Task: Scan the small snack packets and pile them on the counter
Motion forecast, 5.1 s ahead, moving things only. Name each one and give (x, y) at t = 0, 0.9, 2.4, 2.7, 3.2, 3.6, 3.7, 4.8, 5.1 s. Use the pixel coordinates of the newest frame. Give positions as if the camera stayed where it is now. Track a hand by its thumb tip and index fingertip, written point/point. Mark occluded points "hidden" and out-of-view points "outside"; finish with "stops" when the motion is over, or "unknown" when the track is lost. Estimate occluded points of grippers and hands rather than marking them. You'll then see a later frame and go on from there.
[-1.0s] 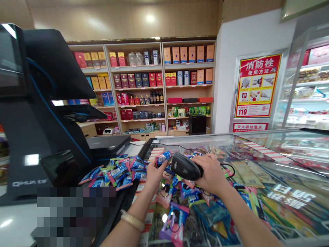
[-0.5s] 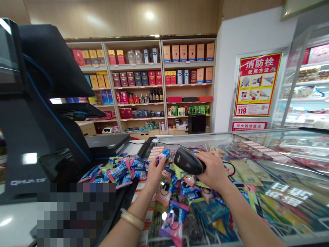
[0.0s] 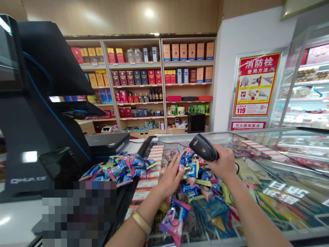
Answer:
black handheld barcode scanner: (204, 148) (201, 150) (194, 159) (205, 147) (204, 149) (202, 150) (202, 151) (187, 167) (187, 167)
blue snack packet with green ends: (152, 164) (151, 162) (155, 162) (177, 163) (178, 167) (178, 167) (178, 167) hidden hidden
blue snack packet with pink ends: hidden hidden hidden (141, 173) (141, 173) hidden hidden (156, 157) (159, 157)
left hand: (182, 169)/(182, 155) (151, 165)/(153, 164) (157, 155)/(158, 153) (174, 154)/(172, 155) (163, 160)/(167, 152) (144, 173)/(147, 170) (144, 173)/(147, 170) (154, 152)/(154, 155) (157, 152)/(156, 154)
right hand: (206, 155)/(206, 149) (205, 158)/(203, 150) (200, 166)/(195, 157) (208, 156)/(207, 149) (207, 157)/(206, 150) (205, 158)/(205, 151) (205, 158)/(204, 151) (194, 172)/(189, 165) (194, 173)/(189, 166)

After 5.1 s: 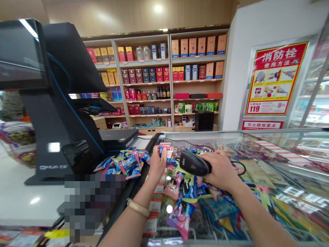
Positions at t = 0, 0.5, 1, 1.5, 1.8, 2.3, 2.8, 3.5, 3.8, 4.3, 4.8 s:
black handheld barcode scanner: (195, 164) (214, 146) (215, 145) (212, 147) (211, 148) (209, 149) (198, 159) (197, 159) (199, 157) (217, 144) (212, 147)
blue snack packet with pink ends: (166, 153) (179, 150) hidden hidden hidden hidden hidden hidden hidden hidden hidden
blue snack packet with pink ends: (145, 157) (145, 157) (145, 157) (153, 158) (156, 159) (159, 154) (160, 148) (167, 150) (168, 150) (199, 166) (198, 172)
left hand: (164, 148)/(164, 150) (177, 154)/(175, 147) (181, 159)/(187, 152) (151, 160)/(154, 155) (153, 164)/(155, 159) (160, 158)/(158, 149) (163, 151)/(157, 142) (169, 153)/(165, 143) (170, 153)/(166, 144) (198, 171)/(197, 162) (187, 165)/(188, 152)
right hand: (201, 171)/(197, 164) (215, 155)/(215, 147) (217, 153)/(218, 147) (215, 155)/(215, 148) (214, 156)/(214, 148) (213, 157)/(212, 149) (206, 167)/(199, 158) (204, 167)/(198, 160) (206, 164)/(202, 156) (218, 152)/(219, 146) (215, 155)/(215, 147)

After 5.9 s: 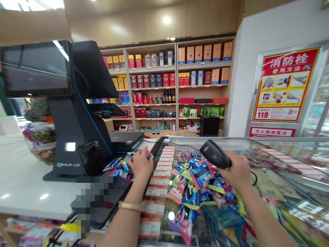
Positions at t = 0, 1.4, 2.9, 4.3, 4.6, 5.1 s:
black handheld barcode scanner: (215, 154) (198, 170) (211, 157) (205, 162) (201, 168) (201, 169)
blue snack packet with pink ends: (148, 156) (171, 157) (202, 188) stops
left hand: (148, 157)/(148, 149) (175, 162)/(172, 145) (155, 160)/(152, 151) (163, 153)/(162, 154) (165, 152)/(164, 154) (167, 153)/(166, 155)
right hand: (219, 162)/(218, 154) (206, 176)/(200, 166) (215, 164)/(213, 157) (211, 169)/(207, 161) (210, 175)/(202, 165) (210, 175)/(201, 166)

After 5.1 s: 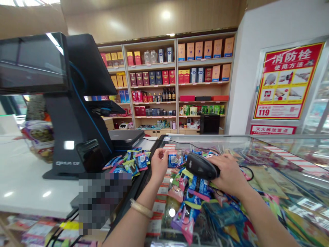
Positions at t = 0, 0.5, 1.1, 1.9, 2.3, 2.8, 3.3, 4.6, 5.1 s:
black handheld barcode scanner: (202, 167) (213, 153) (217, 151) (212, 153) (211, 154) (210, 156) (197, 171) (209, 158) (207, 159)
blue snack packet with pink ends: (174, 159) (171, 154) (192, 155) hidden hidden hidden hidden hidden hidden
blue snack packet with green ends: hidden hidden hidden hidden (146, 160) (167, 157) (170, 161) hidden hidden
blue snack packet with pink and green ends: (142, 161) (142, 161) (142, 161) (142, 161) (142, 161) (142, 161) (142, 161) (142, 161) (137, 166)
left hand: (167, 151)/(166, 153) (168, 149)/(165, 152) (187, 158)/(189, 159) (134, 173)/(137, 159) (149, 163)/(147, 150) (164, 149)/(170, 152) (167, 155)/(174, 155) (164, 160)/(163, 151) (150, 166)/(152, 157)
right hand: (211, 173)/(202, 163) (218, 161)/(216, 153) (221, 159)/(220, 151) (216, 162)/(215, 153) (216, 162)/(214, 153) (215, 163)/(211, 156) (206, 175)/(199, 168) (214, 164)/(211, 156) (213, 165)/(209, 157)

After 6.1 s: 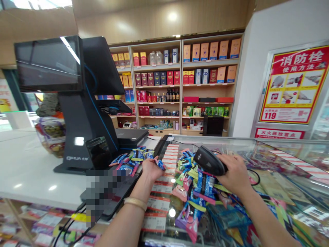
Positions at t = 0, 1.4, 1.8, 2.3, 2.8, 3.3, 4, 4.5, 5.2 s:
black handheld barcode scanner: (210, 161) (204, 169) (217, 157) (214, 158) (212, 160) (211, 160) (208, 163) (211, 161) (214, 159)
blue snack packet with pink and green ends: (159, 164) (168, 159) (187, 158) (166, 187) stops
blue snack packet with green ends: hidden (149, 156) (149, 156) (149, 155) (150, 154) (157, 156) (176, 148) (179, 149) (187, 160)
left hand: (156, 158)/(156, 158) (164, 152)/(162, 150) (184, 155)/(182, 148) (162, 158)/(157, 149) (155, 161)/(155, 155) (156, 155)/(156, 153) (173, 157)/(169, 155) (176, 159)/(173, 157) (162, 159)/(162, 150)
right hand: (216, 168)/(212, 159) (212, 174)/(206, 167) (221, 164)/(219, 156) (219, 165)/(217, 157) (218, 166)/(214, 158) (216, 167)/(213, 158) (215, 170)/(210, 162) (217, 168)/(213, 159) (219, 166)/(216, 157)

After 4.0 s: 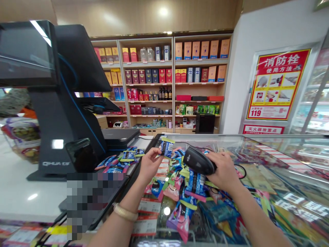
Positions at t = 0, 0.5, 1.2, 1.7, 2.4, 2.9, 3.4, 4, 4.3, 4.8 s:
black handheld barcode scanner: (199, 161) (202, 159) (205, 157) (202, 157) (201, 158) (197, 163) (200, 158) stops
blue snack packet with green ends: (167, 148) (170, 149) (178, 159) (178, 159) (178, 159) hidden hidden hidden hidden hidden
blue snack packet with pink ends: (115, 170) (115, 170) (115, 170) (116, 171) (139, 149) (168, 153) (171, 155) (183, 164) stops
left hand: (164, 157)/(160, 155) (168, 159)/(164, 157) (153, 159)/(153, 150) (108, 175)/(121, 162) (137, 157)/(137, 144) (166, 159)/(163, 149) (169, 160)/(166, 149) (154, 156)/(155, 148) (133, 158)/(128, 150) (133, 159)/(131, 149)
right hand: (206, 168)/(201, 160) (207, 165)/(203, 157) (210, 163)/(207, 155) (209, 163)/(205, 155) (207, 165)/(203, 156) (203, 169)/(199, 161) (206, 165)/(202, 157) stops

